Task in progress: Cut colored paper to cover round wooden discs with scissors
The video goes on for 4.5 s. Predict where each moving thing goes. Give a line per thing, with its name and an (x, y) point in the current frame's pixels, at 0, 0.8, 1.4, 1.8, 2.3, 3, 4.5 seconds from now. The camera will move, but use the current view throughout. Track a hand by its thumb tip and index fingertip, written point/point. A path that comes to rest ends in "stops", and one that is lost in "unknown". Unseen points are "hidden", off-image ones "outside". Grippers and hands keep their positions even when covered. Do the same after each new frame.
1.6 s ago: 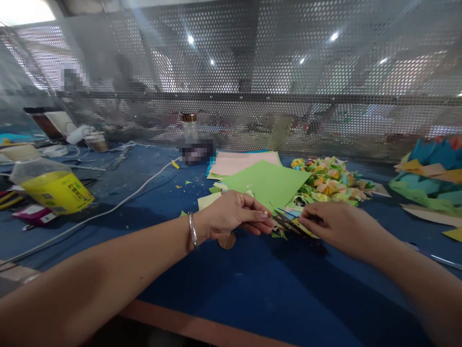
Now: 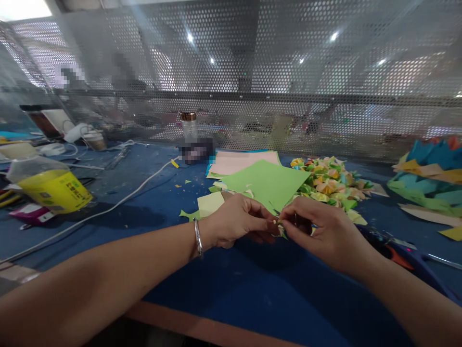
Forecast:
dark-handled scissors: (298, 232) (298, 232) (298, 232) (298, 232) (298, 232) (293, 221) (296, 226)
small pink paper piece: hidden hidden (260, 218) (271, 201) (265, 196) (253, 180) (258, 197)
left hand: (290, 233)/(277, 230) (262, 231)/(271, 234) (248, 215)/(261, 208) (262, 211)/(263, 203) (265, 197)/(269, 199) (250, 187)/(255, 175) (208, 200)/(227, 186)
right hand: (284, 222)/(284, 230) (286, 224)/(281, 226) (276, 223)/(275, 228) (283, 204)/(282, 210) (282, 208)/(279, 214) (291, 223)/(289, 225) (292, 215)/(297, 222)

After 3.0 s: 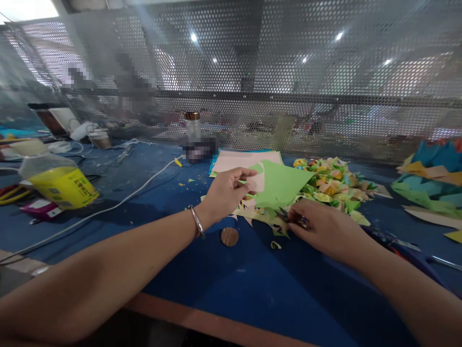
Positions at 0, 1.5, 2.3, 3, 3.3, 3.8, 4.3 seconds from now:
left hand: (254, 186)/(258, 174) (211, 198)/(230, 185) (220, 170)/(224, 167) (273, 215)/(278, 213) (273, 214)/(277, 211) (275, 206)/(278, 208) (281, 217)/(283, 212)
right hand: (294, 222)/(292, 224) (294, 215)/(300, 222) (294, 217)/(300, 223) (277, 217)/(283, 226) (278, 216)/(282, 225) (283, 217)/(283, 223) (287, 217)/(284, 220)

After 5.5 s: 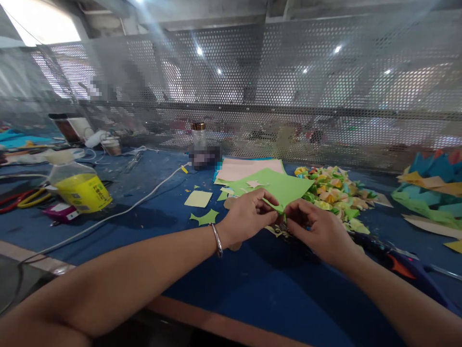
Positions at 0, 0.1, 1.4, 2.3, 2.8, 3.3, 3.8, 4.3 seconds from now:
small green paper flower: (279, 209) (279, 209) (281, 215) (281, 219) (281, 218) (281, 219) stops
left hand: (278, 218)/(276, 209) (277, 215)/(274, 209) (266, 215)/(275, 218) (280, 228)/(276, 224) (277, 222)/(275, 223) (277, 224)/(273, 224) stops

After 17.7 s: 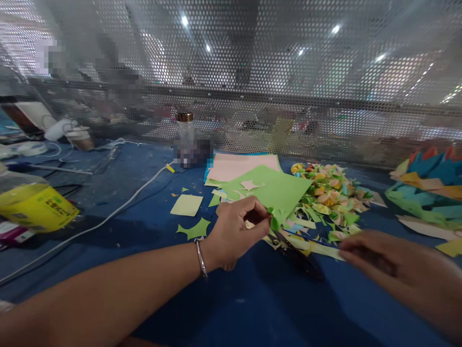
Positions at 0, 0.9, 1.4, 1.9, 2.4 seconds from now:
small green paper flower: (275, 221) (273, 223) (274, 222) (276, 229) (283, 238)
left hand: (270, 223)/(265, 226) (266, 224)/(263, 229) (267, 224)/(263, 230) (270, 234)/(267, 233) (291, 254)/(275, 239)

